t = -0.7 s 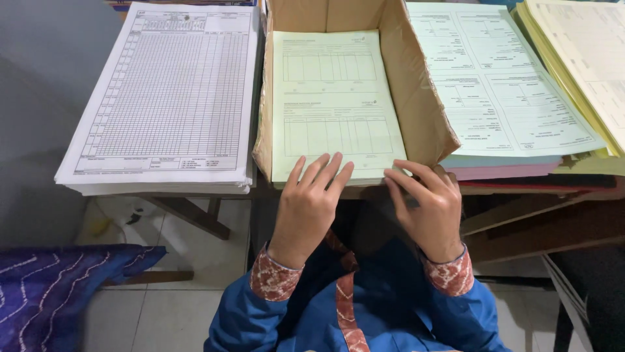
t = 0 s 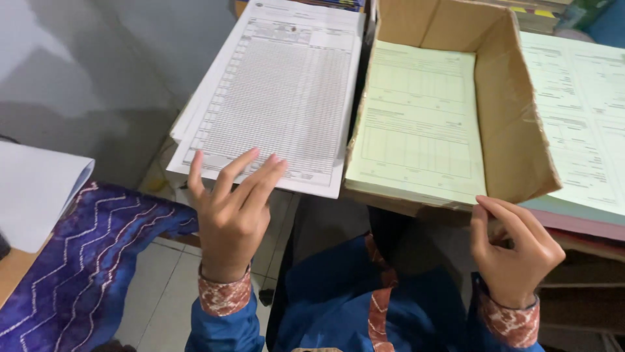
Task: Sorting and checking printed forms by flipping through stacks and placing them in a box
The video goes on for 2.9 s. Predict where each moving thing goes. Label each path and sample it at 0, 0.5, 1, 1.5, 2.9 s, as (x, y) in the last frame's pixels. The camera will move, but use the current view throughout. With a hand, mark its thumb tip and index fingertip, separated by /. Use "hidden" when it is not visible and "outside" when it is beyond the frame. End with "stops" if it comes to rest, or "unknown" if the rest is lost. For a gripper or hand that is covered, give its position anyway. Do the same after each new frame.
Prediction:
white grid-printed form sheet: (273, 103) (354, 126) (459, 135) (442, 117) (446, 115)
left hand: (267, 170)/(284, 162) (377, 214)/(371, 213) (458, 224)/(462, 222) (414, 202)/(411, 191) (416, 195)/(418, 178)
right hand: (485, 202)/(479, 202) (467, 204)/(507, 190) (516, 222)/(505, 217) (479, 205)/(478, 201) (495, 198)/(491, 197)

